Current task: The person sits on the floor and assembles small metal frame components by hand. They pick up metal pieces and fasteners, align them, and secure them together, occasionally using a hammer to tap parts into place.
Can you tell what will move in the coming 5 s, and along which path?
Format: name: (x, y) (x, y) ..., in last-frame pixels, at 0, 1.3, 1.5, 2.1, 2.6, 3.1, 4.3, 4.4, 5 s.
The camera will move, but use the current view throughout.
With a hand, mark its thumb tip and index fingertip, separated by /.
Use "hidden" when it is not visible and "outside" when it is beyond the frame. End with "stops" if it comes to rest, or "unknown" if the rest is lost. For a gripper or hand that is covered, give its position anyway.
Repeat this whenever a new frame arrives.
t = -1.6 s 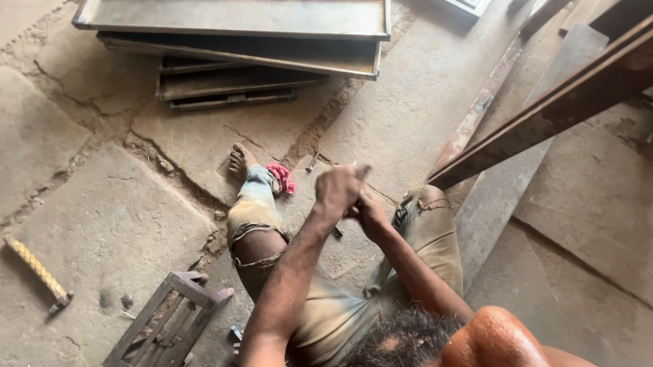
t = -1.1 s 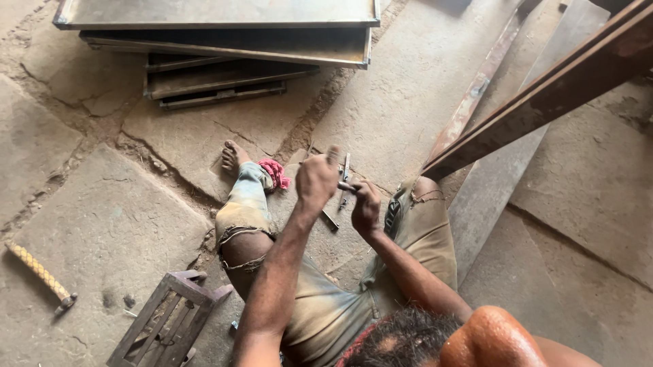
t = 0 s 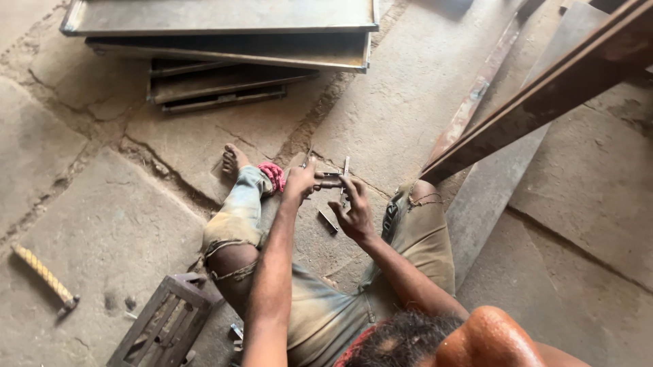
T-handle metal wrench: (331, 182) (330, 183) (344, 190) (338, 192) (332, 191) (323, 189) (326, 193) (324, 192) (315, 190)
short flat metal strip: (308, 160) (311, 158) (328, 164) (328, 167) (321, 164) (305, 161) (312, 166) (306, 166) (303, 165)
left hand: (315, 158)/(322, 176) (320, 151)/(320, 169) (331, 162)/(327, 178) (332, 162)/(320, 180) (322, 157)/(311, 180) (310, 156)/(308, 177) (317, 159)/(314, 178) (315, 160)/(317, 180) (312, 159)/(312, 176)
right hand: (335, 203)/(345, 181) (339, 196)/(341, 183) (357, 193)/(348, 195) (353, 188)/(342, 199) (341, 196)/(337, 192) (332, 203)/(333, 191) (334, 194)/(325, 194) (328, 197)/(327, 179) (328, 208)/(318, 185)

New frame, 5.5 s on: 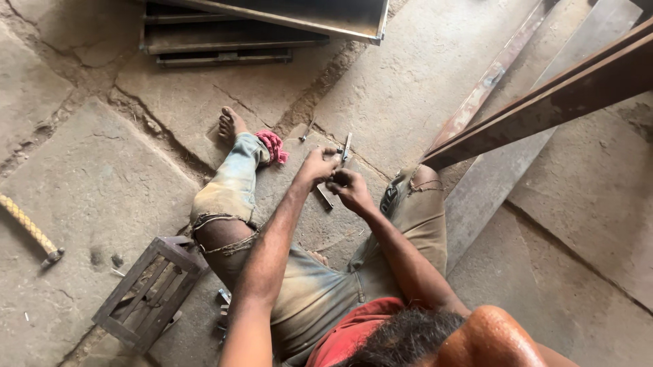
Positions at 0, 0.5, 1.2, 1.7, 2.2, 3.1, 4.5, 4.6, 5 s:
T-handle metal wrench: (334, 177) (338, 178) (339, 178) hidden hidden hidden (326, 192) stops
left hand: (339, 159)/(335, 152) (346, 161)/(344, 156) (347, 160)/(342, 158) (349, 164)/(342, 165) (345, 166)/(339, 163) (348, 170)/(343, 167) (343, 170)/(340, 169) (342, 176)/(336, 172) (342, 178)/(338, 172)
right hand: (328, 184)/(328, 178) (328, 184)/(334, 171) (330, 186)/(336, 179) (328, 193)/(337, 184) (319, 194)/(317, 189) (325, 192)/(329, 190) (330, 190)/(321, 190) (324, 206)/(321, 202) (327, 195)/(318, 192)

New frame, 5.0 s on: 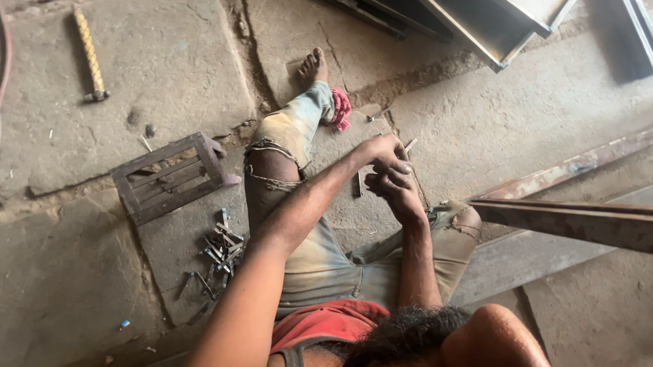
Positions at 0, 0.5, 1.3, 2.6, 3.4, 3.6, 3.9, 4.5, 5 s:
left hand: (405, 171)/(402, 162) (411, 160)/(403, 159) (406, 161)/(399, 159) (411, 176)/(405, 168) (410, 168)/(406, 163) (417, 166)/(416, 161) (418, 166)/(416, 161) stops

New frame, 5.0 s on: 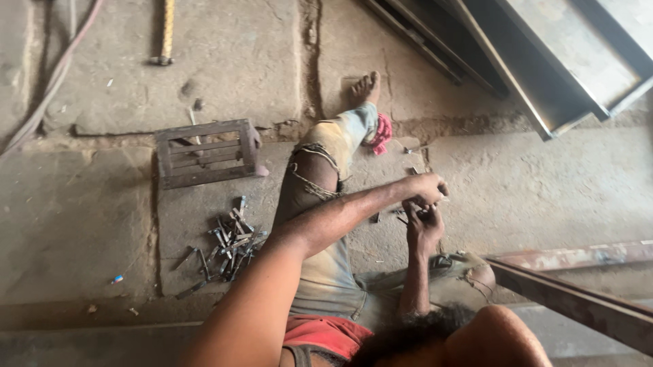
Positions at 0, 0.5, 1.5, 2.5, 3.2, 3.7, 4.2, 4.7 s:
T-handle metal wrench: (407, 212) (398, 208) (383, 201) (420, 180) (398, 216) (396, 212) (395, 214) (400, 220)
short flat metal strip: (375, 217) (375, 217) (375, 217) (410, 160) (372, 170) (385, 171) (392, 175) (399, 186)
left hand: (443, 200)/(445, 196) (436, 193)/(439, 187) (319, 108)/(316, 108) (320, 171)/(314, 159) (383, 182)/(385, 173) (384, 182)/(391, 173) (388, 187)/(390, 179) (401, 194)/(399, 185)
right hand: (410, 205)/(418, 198) (405, 200)/(411, 193) (380, 200)/(383, 197) (405, 185)/(401, 177) (395, 224)/(402, 202) (403, 227)/(399, 212) (399, 228)/(393, 217) (396, 224)/(394, 217)

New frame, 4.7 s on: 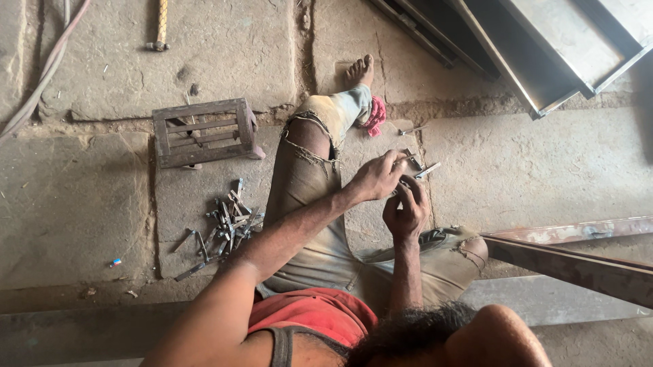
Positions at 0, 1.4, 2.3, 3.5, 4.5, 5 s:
short flat metal strip: (401, 159) (415, 193) (412, 158) (410, 178) (389, 133) (408, 158)
left hand: (403, 165)/(401, 158) (425, 193)/(405, 194) (411, 155)/(392, 173) (418, 183)/(394, 189) (398, 132)/(383, 151) (417, 155)/(392, 172)
right hand: (399, 191)/(396, 184) (400, 192)/(397, 190) (407, 192)/(425, 183) (386, 200)/(392, 199) (413, 194)/(410, 191) (427, 194)/(421, 190)

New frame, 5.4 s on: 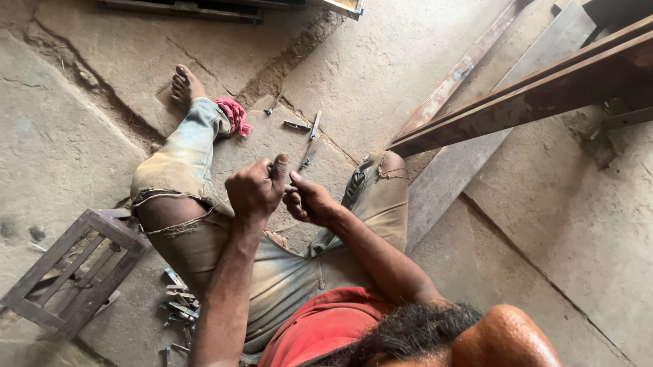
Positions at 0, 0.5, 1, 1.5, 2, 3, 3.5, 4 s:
T-handle metal wrench: (290, 188) (284, 188) (278, 186) (279, 178) (290, 171) (280, 187) (301, 181) (322, 174)
short flat metal strip: (278, 165) (264, 163) (241, 150) (239, 148) (256, 146) (260, 159) (315, 182) (307, 160)
left hand: (279, 157)/(269, 181) (267, 152)/(260, 175) (242, 148)/(246, 180) (243, 144)/(249, 176) (257, 141)/(259, 170) (259, 147)/(269, 173) (319, 170)/(307, 188) (313, 153)/(307, 166)
right hand: (297, 168)/(289, 188) (298, 169)/(294, 193) (288, 198)/(293, 176) (295, 194)/(297, 167) (304, 175)/(303, 165) (285, 199)/(294, 176) (318, 185)/(317, 188) (316, 189)/(317, 184)

